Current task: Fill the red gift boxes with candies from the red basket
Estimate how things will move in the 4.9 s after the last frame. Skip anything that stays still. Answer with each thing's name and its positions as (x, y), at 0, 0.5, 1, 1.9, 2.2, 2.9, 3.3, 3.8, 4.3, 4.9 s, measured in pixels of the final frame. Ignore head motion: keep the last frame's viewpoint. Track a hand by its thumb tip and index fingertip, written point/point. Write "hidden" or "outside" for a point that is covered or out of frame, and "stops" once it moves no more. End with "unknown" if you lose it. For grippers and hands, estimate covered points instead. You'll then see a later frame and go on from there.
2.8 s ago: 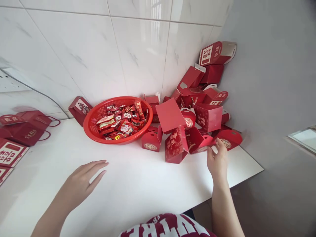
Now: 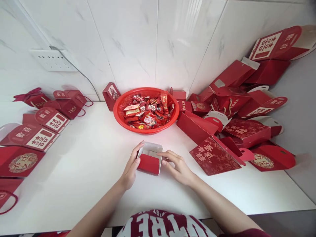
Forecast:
small red gift box with round gold emblem: (150, 160) (152, 160) (152, 157) (158, 165) (156, 161) (142, 156) (144, 156) (142, 154) (145, 150) (148, 148)
left hand: (139, 158)/(143, 145) (139, 158)/(142, 144) (153, 174)/(144, 145) (161, 181)/(148, 149) (159, 177)/(143, 141) (140, 170)/(140, 144) (141, 171)/(140, 143) (141, 173)/(138, 141) (145, 162)/(143, 138) (147, 161)/(147, 137)
right hand: (164, 161)/(158, 157) (163, 157)/(160, 157) (161, 172)/(157, 169) (167, 146)/(157, 145) (164, 141)/(158, 151) (154, 140)/(151, 147) (171, 140)/(157, 139) (153, 145)/(148, 144) (169, 130)/(166, 128) (145, 128)/(148, 127)

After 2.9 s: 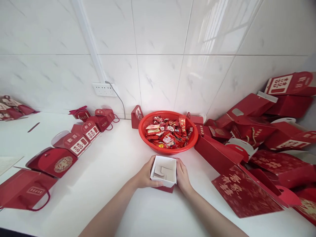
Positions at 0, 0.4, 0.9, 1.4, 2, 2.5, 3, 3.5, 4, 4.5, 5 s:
small red gift box with round gold emblem: (164, 172) (166, 172) (165, 171) (168, 166) (171, 164) stops
left hand: (164, 186)/(163, 159) (165, 187)/(164, 159) (163, 190)/(161, 157) (168, 179)/(166, 153) (170, 179)/(169, 153) stops
right hand: (177, 158)/(173, 165) (194, 161)/(179, 158) (175, 163)/(170, 162) (192, 149)/(188, 147) (167, 145)/(169, 145) (167, 143)/(166, 140) (165, 148)/(165, 148) (173, 133)/(170, 126) (174, 127)/(170, 128) (174, 139)/(172, 143) (167, 147)/(166, 148)

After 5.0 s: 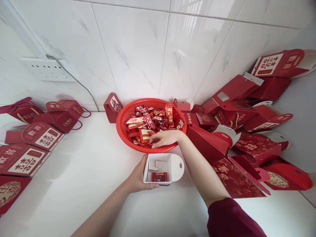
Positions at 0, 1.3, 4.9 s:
small red and white wrapped candy: hidden (154, 135) (155, 168)
right hand: (153, 148)/(152, 148) (154, 132)/(149, 129) (156, 133)/(156, 127)

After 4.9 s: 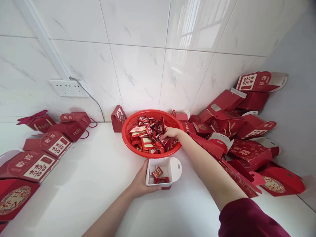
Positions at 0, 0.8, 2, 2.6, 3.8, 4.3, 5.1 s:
small red gift box with round gold emblem: (159, 173) hidden (163, 180) (165, 183) (161, 196) (113, 198) (30, 129)
red wrapped candy packet: (164, 134) (170, 114) (162, 179) (162, 179) hidden hidden hidden
right hand: (158, 140)/(158, 135) (165, 119)/(168, 116) (174, 173)/(167, 159) (185, 204)/(185, 171) (169, 191)/(167, 174) (172, 191)/(165, 178) (179, 175)/(174, 168)

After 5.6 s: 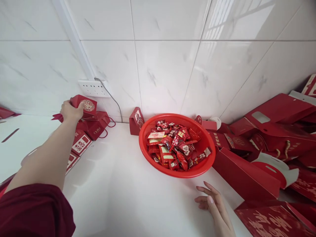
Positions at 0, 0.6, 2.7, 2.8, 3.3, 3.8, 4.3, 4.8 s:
small red gift box with round gold emblem: (84, 107) (95, 110) (94, 110) (95, 110) stops
left hand: (86, 102)/(69, 105) (98, 105)/(83, 105) (97, 111)/(85, 104) (98, 112)/(86, 105) unknown
right hand: (211, 194)/(205, 183) (208, 194)/(202, 185) (202, 198)/(198, 188) (201, 199)/(197, 189) (201, 199)/(198, 189) (217, 205)/(212, 190) outside outside

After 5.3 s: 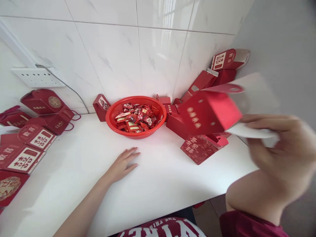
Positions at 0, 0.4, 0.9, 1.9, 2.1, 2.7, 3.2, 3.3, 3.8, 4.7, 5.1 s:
small red gift box with round gold emblem: (210, 113) (142, 161) (138, 160) (138, 165) (138, 166) (141, 162) (143, 164) (143, 164) (146, 162) (140, 158) (140, 158)
left hand: (136, 164)/(140, 154) (124, 159)/(131, 150) (121, 152)/(127, 144) (128, 154)/(126, 141) (129, 155)/(135, 145) (140, 174)/(138, 148) (142, 178)/(135, 144) (143, 178)/(135, 144) (146, 177)/(130, 143) (139, 169)/(129, 141) (138, 169)/(131, 142)
right hand: (252, 131)/(247, 123) (151, 158)/(150, 163) (153, 162)/(144, 162) (146, 183)/(137, 177) (144, 185)/(138, 180) (144, 172)/(142, 171) (149, 161)/(142, 148) (148, 160)/(144, 145) (153, 142)/(144, 153) (141, 126)/(144, 126) (144, 120)/(142, 119)

